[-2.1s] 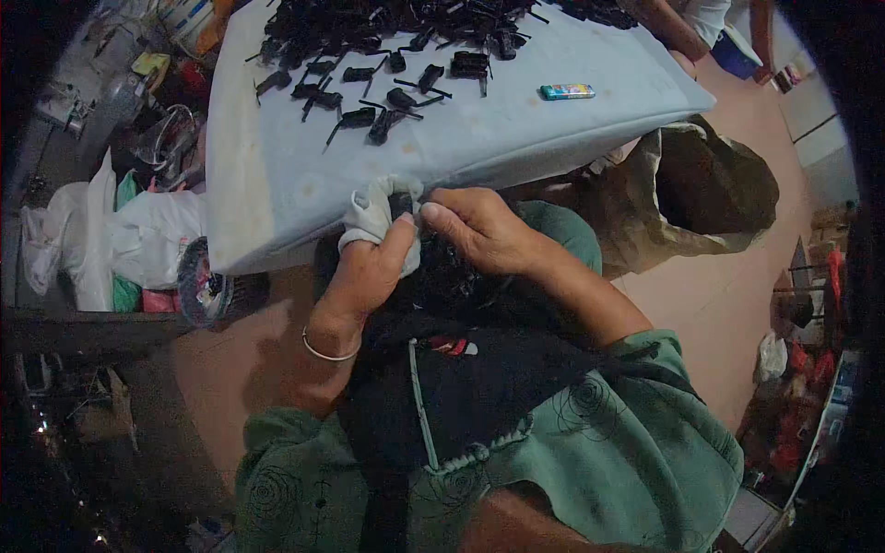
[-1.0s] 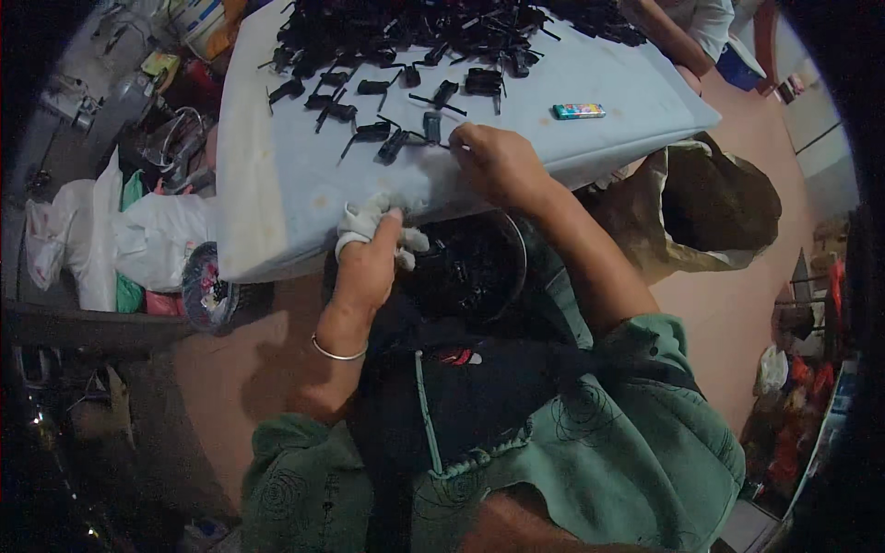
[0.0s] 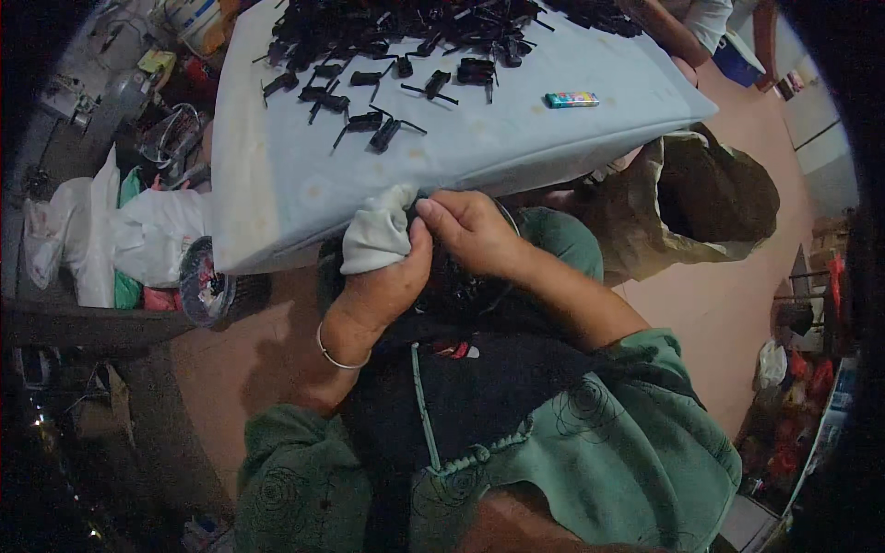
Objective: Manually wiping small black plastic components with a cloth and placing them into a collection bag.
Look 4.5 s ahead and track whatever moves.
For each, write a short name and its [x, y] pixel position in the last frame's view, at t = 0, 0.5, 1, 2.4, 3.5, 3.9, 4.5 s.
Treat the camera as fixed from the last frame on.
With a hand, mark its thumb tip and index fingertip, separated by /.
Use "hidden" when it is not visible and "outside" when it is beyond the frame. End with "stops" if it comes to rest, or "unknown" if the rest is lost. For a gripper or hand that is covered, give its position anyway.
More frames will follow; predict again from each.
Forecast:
white cloth: [376, 231] [358, 215] [375, 220] [391, 260] [378, 235] stops
small black plastic part: [412, 212] [389, 193] [407, 211] hidden hidden hidden hidden
small black plastic part: [383, 134] [383, 134] [383, 134] [460, 252] [415, 213] stops
left hand: [418, 220]/[410, 189] [401, 208]/[397, 192] [409, 216]/[409, 192] [453, 280]/[459, 251] [416, 221]/[410, 193] [414, 227]/[407, 197] [415, 227]/[408, 202]
right hand: [420, 208]/[432, 228] [434, 219]/[437, 216] [426, 215]/[435, 219] [436, 220]/[440, 236] [414, 209]/[422, 232] [420, 217]/[428, 237] [428, 218]/[429, 242]

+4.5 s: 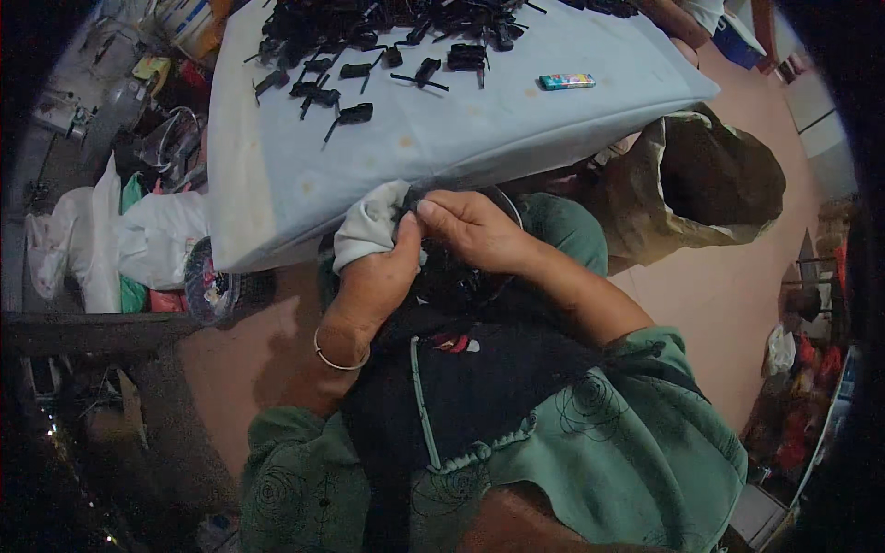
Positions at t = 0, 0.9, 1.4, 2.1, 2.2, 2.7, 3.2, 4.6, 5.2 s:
white cloth: [368, 225] [370, 226] [371, 217] [384, 223] [383, 223] [347, 183] [340, 53] [312, 99] [325, 191]
small black plastic part: [426, 69] [426, 69] [426, 69] [426, 69] [426, 69] [426, 69] [425, 75] [419, 133] [380, 171]
bunch of black plastic parts: hidden hidden hidden hidden hidden hidden [375, 14] [406, 81] [406, 81]
left hand: [409, 218]/[401, 193] [412, 214]/[403, 189] [398, 210]/[408, 190] [413, 223]/[417, 197] [415, 221]/[414, 197] [395, 164]/[382, 134] [381, 55]/[382, 29] [349, 98]/[360, 80] [361, 181]/[362, 167]
right hand: [420, 208]/[424, 232] [414, 207]/[419, 226] [434, 219]/[435, 203] [417, 215]/[421, 232] [418, 210]/[425, 233] [450, 150]/[450, 134] [445, 115]/[448, 109] [451, 169]/[454, 158] [440, 208]/[430, 191]

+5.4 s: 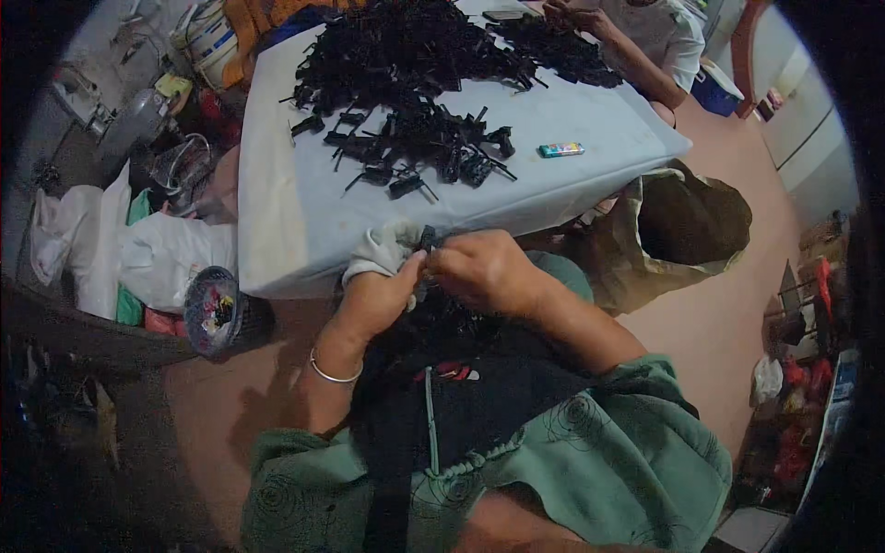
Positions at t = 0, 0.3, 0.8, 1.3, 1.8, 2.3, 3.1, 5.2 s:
white cloth: [380, 250] [388, 262] [383, 268] [373, 253] [389, 260] [396, 265] [377, 262] [392, 259]
small black plastic part: [429, 238] [422, 261] [421, 248] [405, 233] [419, 249] [419, 251] hidden hidden
small black plastic part: [405, 184] [405, 184] [405, 184] [405, 184] [405, 184] [405, 184] [451, 244] [426, 244]
left hand: [420, 254]/[417, 234] [433, 271]/[431, 246] [424, 261]/[417, 239] [413, 246]/[412, 236] [426, 260]/[429, 239] [423, 264]/[425, 242] [418, 261]/[422, 233] [421, 251]/[425, 237]
right hand: [441, 279]/[437, 266] [432, 251]/[443, 256] [430, 251]/[439, 265] [440, 264]/[438, 258] [436, 265]/[445, 270] [421, 259]/[428, 273] [463, 231]/[469, 231] [456, 254]/[455, 244]

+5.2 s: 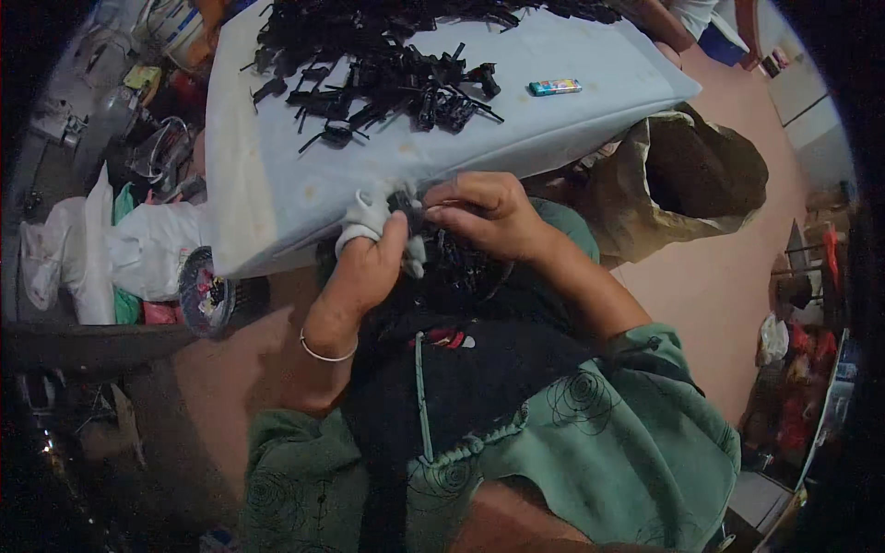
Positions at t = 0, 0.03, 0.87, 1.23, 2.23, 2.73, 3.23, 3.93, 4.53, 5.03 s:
white cloth: [368, 221] [372, 218] [385, 222] [375, 217] [376, 218] [380, 226] [355, 214] [384, 219] [370, 224] [353, 206]
small black plastic part: [455, 116] [455, 116] [455, 116] [473, 119] [422, 199] [418, 204] [385, 187] [411, 208] hidden hidden
small black plastic part: [422, 116] [422, 116] [422, 116] [422, 116] [422, 116] [422, 116] [422, 116] [422, 116] [419, 120] [415, 203]
left hand: [399, 210]/[404, 193] [404, 212]/[410, 193] [425, 222]/[425, 188] [421, 212]/[419, 183] [420, 204]/[423, 188] [421, 216]/[412, 186] [396, 202]/[396, 192] [413, 222]/[418, 198] [415, 222]/[408, 196] [386, 196]/[390, 180]
right hand: [439, 211]/[437, 199] [436, 212]/[434, 201] [458, 171]/[467, 176] [508, 124]/[515, 122] [425, 200]/[442, 190] [420, 204]/[431, 223] [437, 222]/[440, 217] [422, 212]/[435, 224] [421, 153]/[424, 130] [438, 221]/[424, 211]

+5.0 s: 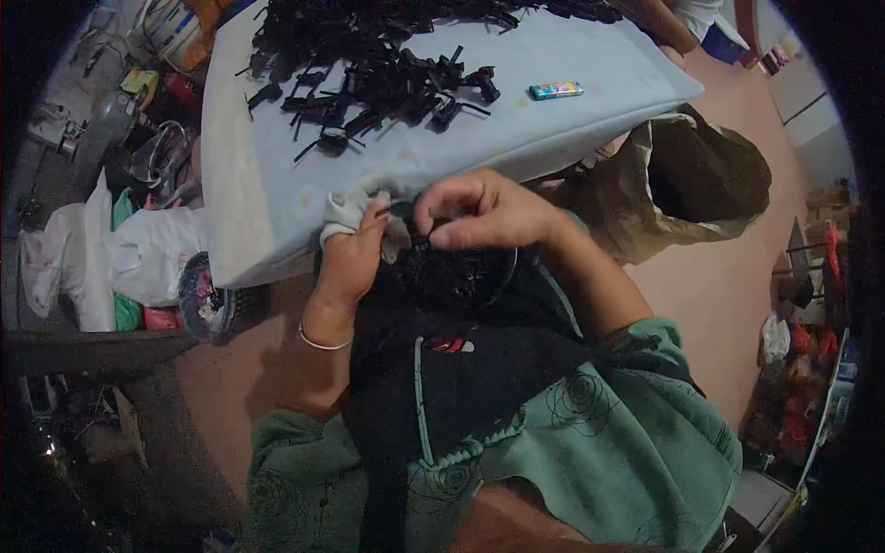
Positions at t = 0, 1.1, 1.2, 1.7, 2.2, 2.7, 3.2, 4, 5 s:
white cloth: [350, 216] [373, 226] [382, 230] [379, 238] [359, 222] [373, 222] [383, 234] [379, 226] [375, 224]
small black plastic part: [411, 218] [427, 207] [422, 222] [418, 220] [385, 197] [406, 214] [410, 221] hidden hidden
small black plastic part: [442, 118] [442, 118] [442, 118] [442, 118] [442, 118] [442, 118] [442, 118] [432, 115] [422, 128]
left hand: [383, 205]/[387, 189] [424, 223]/[421, 196] [432, 231]/[427, 205] [418, 232]/[409, 200] [397, 210]/[402, 201] [415, 222]/[416, 197] [415, 235]/[414, 204] [420, 222]/[419, 202] [417, 213]/[416, 197]
right hand: [435, 233]/[421, 223] [424, 243]/[437, 227] [431, 207]/[451, 208] [420, 217]/[428, 235] [439, 228]/[435, 213] [430, 220]/[441, 224] [413, 224]/[422, 238] [430, 136]/[450, 120] [422, 142]/[441, 115]

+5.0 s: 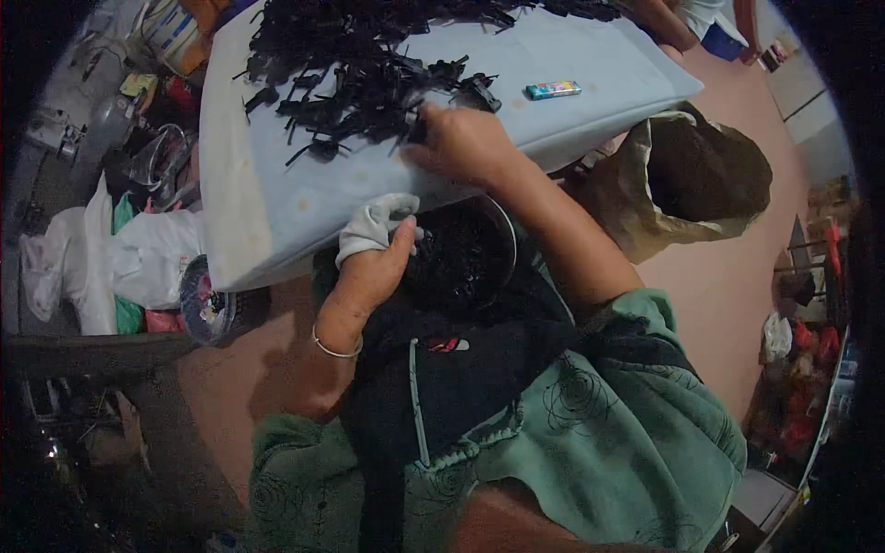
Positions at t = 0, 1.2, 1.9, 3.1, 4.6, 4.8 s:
small black plastic part: [415, 131] [419, 194] [394, 197] hidden hidden hidden
left hand: [412, 217]/[411, 200] [420, 220]/[419, 195] [407, 209]/[398, 188] [409, 234]/[406, 207] [400, 221]/[392, 200] [399, 213]/[393, 193]
right hand: [417, 145]/[435, 117] [409, 200]/[433, 194] [416, 210]/[418, 217] [414, 199]/[430, 211] [402, 200]/[413, 216] [402, 199]/[407, 222]

